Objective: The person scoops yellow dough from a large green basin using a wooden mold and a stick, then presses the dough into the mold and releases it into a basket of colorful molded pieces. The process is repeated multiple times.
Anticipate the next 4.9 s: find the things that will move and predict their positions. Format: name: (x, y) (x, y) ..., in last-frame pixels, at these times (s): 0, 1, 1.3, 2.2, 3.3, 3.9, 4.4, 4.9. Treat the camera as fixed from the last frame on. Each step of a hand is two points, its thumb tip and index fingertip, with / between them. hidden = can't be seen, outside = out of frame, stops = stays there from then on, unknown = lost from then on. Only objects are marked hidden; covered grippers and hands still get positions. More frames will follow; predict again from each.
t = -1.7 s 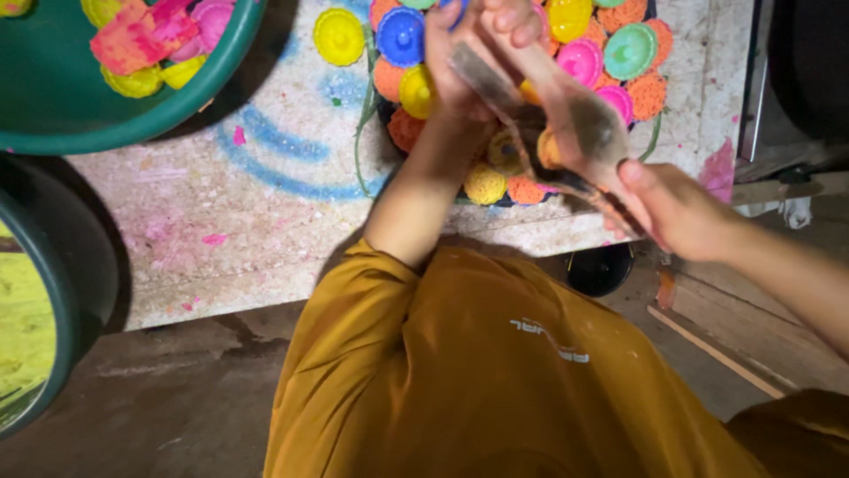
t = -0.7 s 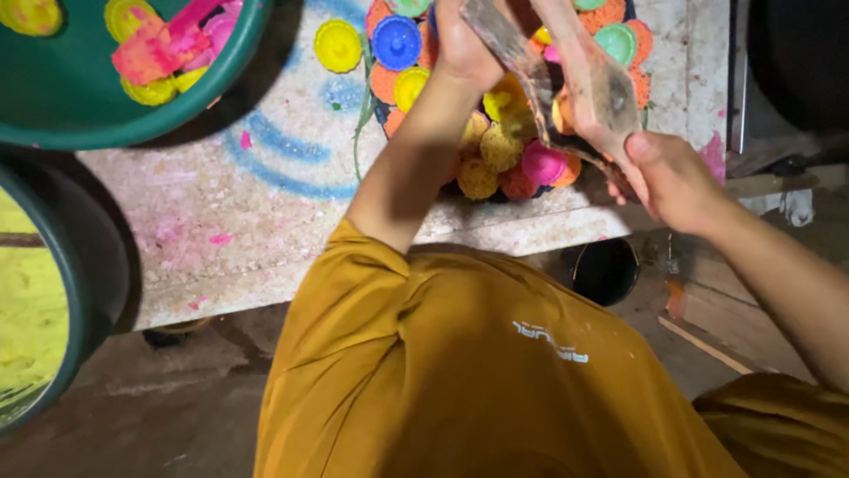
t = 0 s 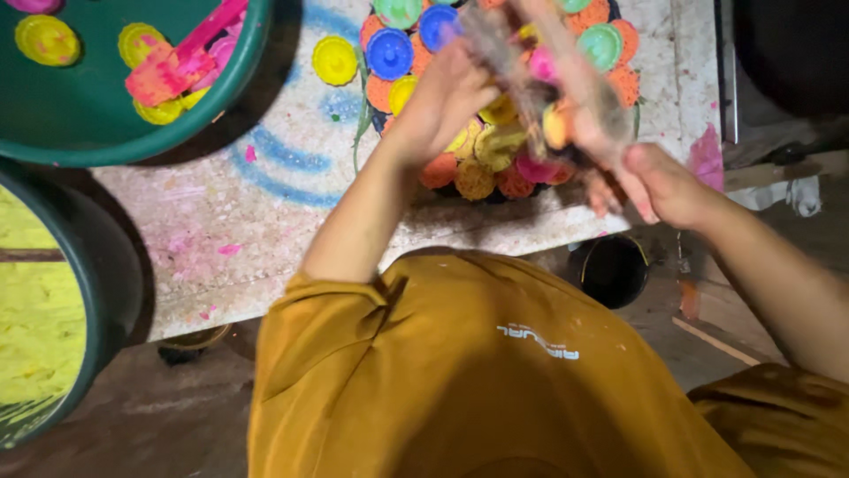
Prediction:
wooden dough press mold: (577, 113) (531, 79) (539, 65) (543, 45) (655, 157) (657, 153) (494, 456) outside
left hand: (485, 82)/(489, 42) outside outside outside (460, 112)/(454, 108) (541, 202)/(585, 150) outside/(480, 452) outside
right hand: (637, 149)/(610, 205) (578, 98)/(582, 154) (587, 80)/(594, 131) (592, 68)/(598, 101) (678, 211)/(621, 205) (690, 240)/(640, 214) (559, 434)/(537, 384) outside

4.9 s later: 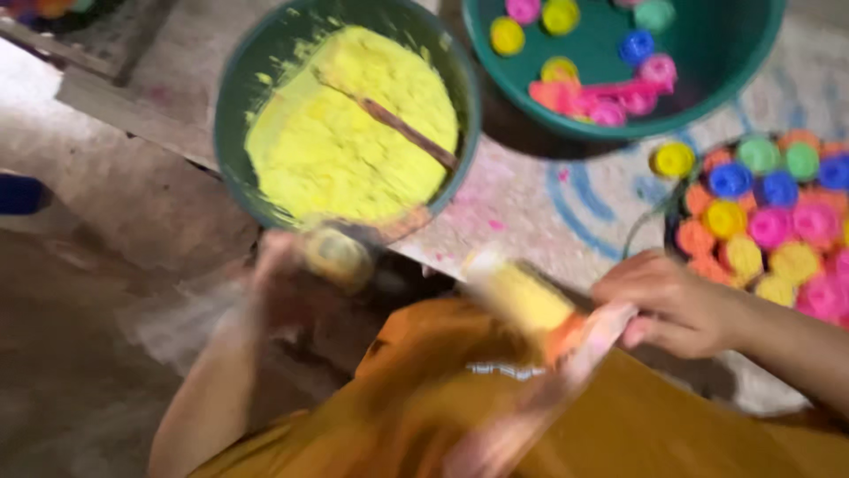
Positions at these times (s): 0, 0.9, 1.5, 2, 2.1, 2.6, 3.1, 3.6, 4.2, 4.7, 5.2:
wooden dough press mold: (531, 319) (336, 208) (182, 172) (183, 173) (183, 177) (184, 186) (142, 168) (281, 183) (288, 190) (273, 187) (258, 192)
wooden stick: (389, 119) (389, 119) (373, 110) (376, 87) (370, 84) (329, 121) (368, 113) (412, 122) (436, 134) (461, 137) (449, 148)
left hand: (378, 266)/(387, 276) (347, 252)/(359, 243) (222, 179)/(202, 171) (229, 182)/(220, 175) (229, 184)/(218, 176) (227, 187)/(221, 183) (179, 177)/(155, 156) (308, 170)/(281, 132) (314, 183)/(301, 143) (288, 171)/(272, 127) (277, 175)/(250, 130)
right hand: (615, 341)/(614, 317) (411, 181)/(372, 205) (365, 116)/(372, 104) (350, 102)/(356, 88) (348, 95)/(354, 83) (317, 136)/(316, 132) (342, 120)/(330, 126) (299, 163)/(285, 149) (309, 182)/(295, 166) (346, 175)/(332, 159) (313, 184)/(291, 164)

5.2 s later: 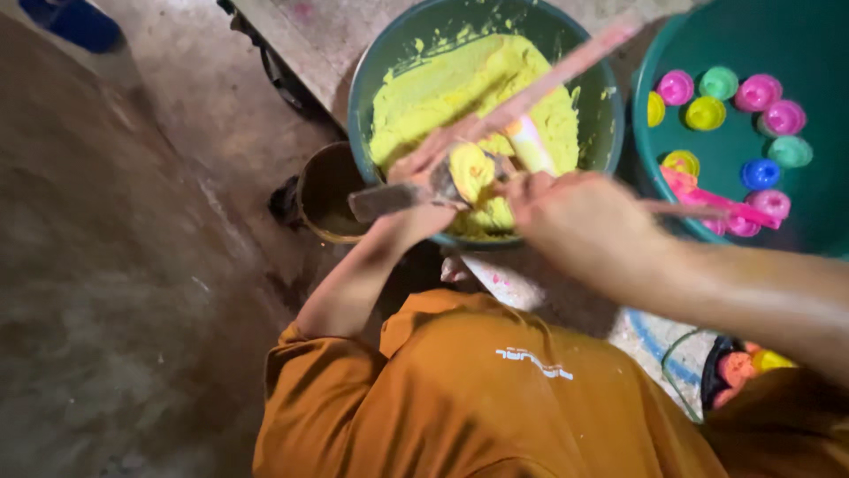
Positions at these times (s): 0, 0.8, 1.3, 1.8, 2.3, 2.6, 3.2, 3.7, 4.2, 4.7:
wooden dough press mold: (454, 170) (378, 107) (397, 99) (409, 71) (397, 93) (483, 226) (505, 258) (504, 260) (491, 248) (473, 162)
wooden stick: (610, 202) (570, 136) (502, 153) (506, 133) (550, 197) (598, 128) (576, 184) (575, 186) (560, 173) hidden
left hand: (480, 163)/(482, 110) (420, 103)/(420, 80) (421, 90)/(398, 42) (436, 85)/(390, 35) (422, 146)/(425, 115) (496, 248)/(514, 214) (520, 263)/(558, 218) (519, 264)/(556, 223) (493, 254)/(522, 223) (488, 204)/(495, 179)
right hand: (550, 200)/(534, 170) (592, 176)/(580, 149) (533, 183)/(516, 154) (522, 168)/(509, 149) (575, 219)/(560, 213) (564, 198)/(551, 187) (753, 182)/(785, 139) (733, 162)/(745, 151) (726, 133)/(728, 116) (646, 168)/(677, 103)

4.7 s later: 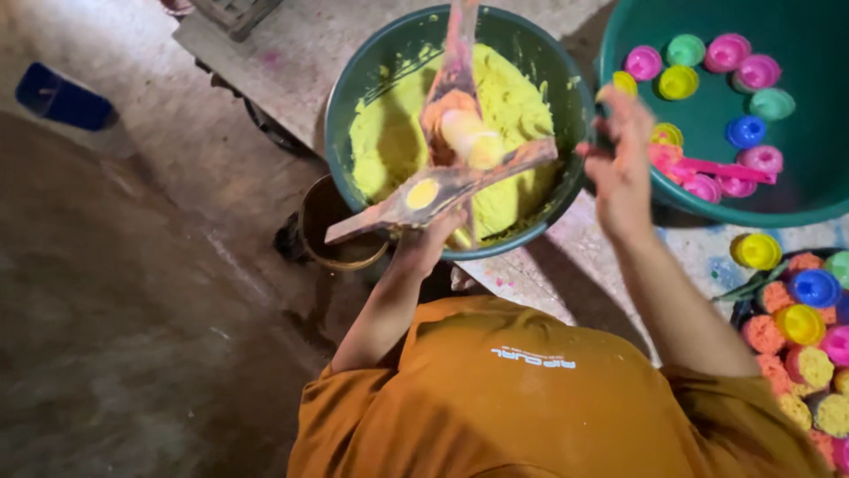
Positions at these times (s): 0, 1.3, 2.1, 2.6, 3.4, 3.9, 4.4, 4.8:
wooden dough press mold: (435, 179) outside outside outside outside outside outside outside
left hand: (457, 216)/(459, 192) outside outside outside outside unknown
right hand: (594, 157)/(609, 93) outside outside outside outside outside outside outside

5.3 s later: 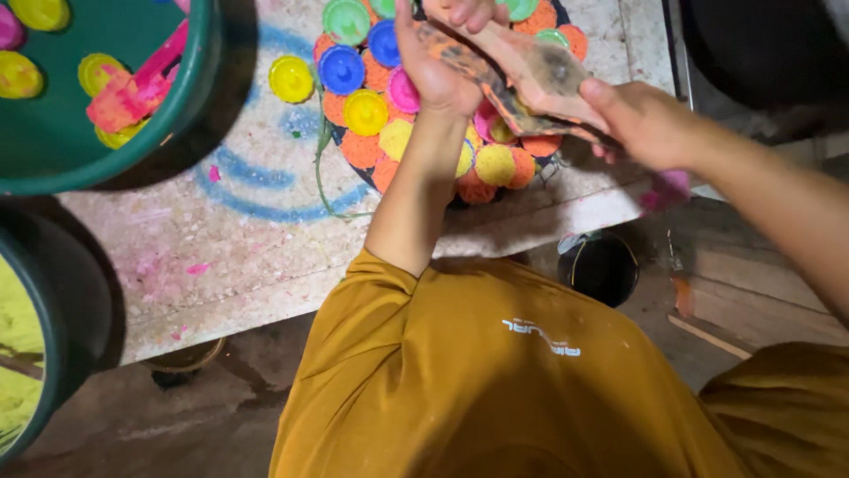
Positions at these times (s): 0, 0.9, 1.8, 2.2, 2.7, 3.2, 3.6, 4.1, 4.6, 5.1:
wooden dough press mold: (537, 82) (548, 71) (552, 73) (577, 67) (558, 141) outside outside outside outside outside
left hand: outside/(447, 11) outside/(458, 13) outside (475, 78)/(505, 105) (508, 199)/(520, 149) outside outside outside outside outside
right hand: (592, 87)/(591, 142) (590, 82)/(596, 115) (601, 87)/(605, 119) (624, 92)/(615, 130) (599, 214)/(605, 177) outside outside outside outside outside

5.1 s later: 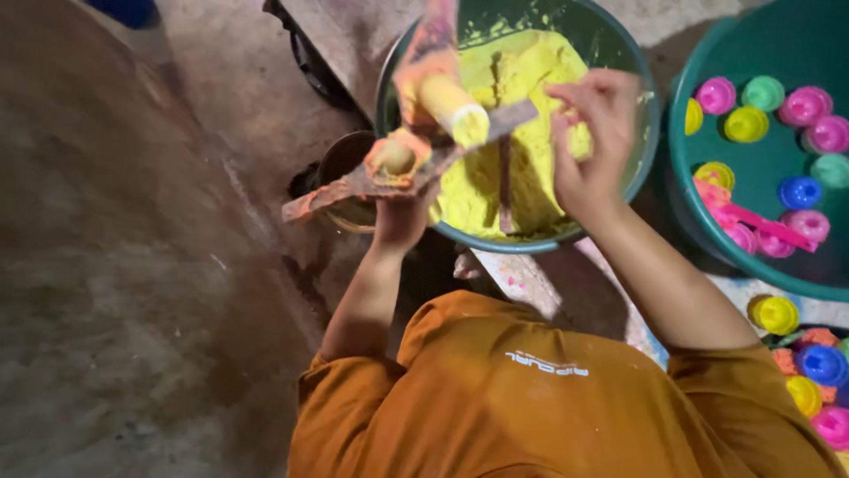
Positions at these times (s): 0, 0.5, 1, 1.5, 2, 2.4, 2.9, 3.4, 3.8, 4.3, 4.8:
wooden dough press mold: (409, 146) (438, 156) (416, 151) (434, 153) (422, 146) (399, 151) (374, 92) (387, 103) (397, 120) (348, 79) (460, 137)
wooden stick: (504, 153) (504, 153) (504, 153) (504, 153) (504, 153) (504, 153) (504, 121) (575, 54) (514, 99) (545, 103) (595, 143)
left hand: (433, 177)/(427, 151) (459, 184)/(454, 162) (440, 179)/(438, 154) (459, 180)/(454, 160) (448, 175)/(436, 154) (428, 174)/(394, 147) (407, 121)/(404, 111) (418, 132)/(412, 124) (424, 138)/(401, 120) (411, 101)/(368, 64) (496, 158)/(489, 107)
right hand: (549, 128)/(545, 105) (562, 169)/(528, 151) (562, 167)/(533, 136) (522, 158)/(530, 152) (669, 201)/(670, 194) (632, 248)/(623, 202) (505, 139)/(518, 123) (601, 58)/(603, 42) (523, 117)/(511, 102) (572, 113)/(548, 102) (556, 156)/(539, 137)

